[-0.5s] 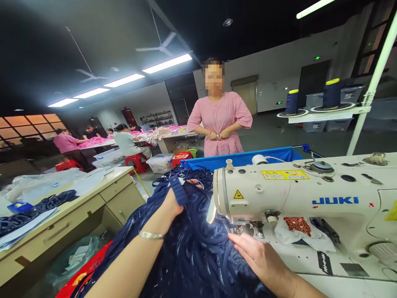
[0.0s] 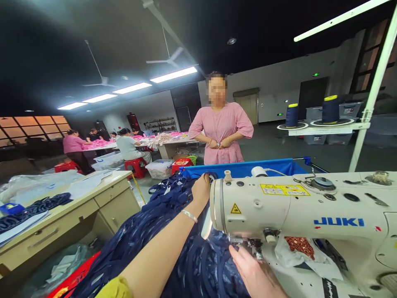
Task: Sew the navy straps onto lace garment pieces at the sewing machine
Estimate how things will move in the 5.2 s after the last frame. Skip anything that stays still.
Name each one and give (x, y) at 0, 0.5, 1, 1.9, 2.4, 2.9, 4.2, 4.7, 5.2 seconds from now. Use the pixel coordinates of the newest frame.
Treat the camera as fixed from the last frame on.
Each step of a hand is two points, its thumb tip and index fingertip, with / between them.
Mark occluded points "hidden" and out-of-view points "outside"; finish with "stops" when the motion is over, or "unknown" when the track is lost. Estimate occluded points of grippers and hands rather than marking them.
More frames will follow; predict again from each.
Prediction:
navy lace garment piece with straps: (218, 261) (219, 265) (223, 274) (236, 284) (232, 278) (237, 284) (233, 277) (234, 282) (234, 284)
right hand: (245, 262)/(229, 247) (249, 263)/(233, 252) (251, 259)/(238, 256) (245, 252)/(242, 252) (245, 245)/(243, 245) (247, 248)/(243, 246) (253, 251)/(245, 251) (256, 260)/(245, 253) (263, 267)/(242, 254)

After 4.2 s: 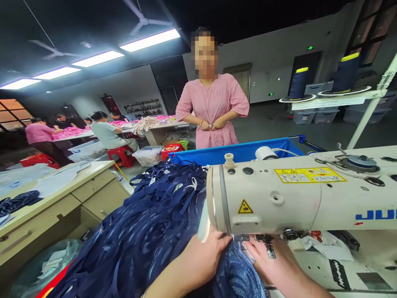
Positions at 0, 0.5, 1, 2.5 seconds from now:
right hand: (255, 240)/(246, 239) (257, 245)/(245, 239) (264, 252)/(242, 241) (265, 248)/(243, 239)

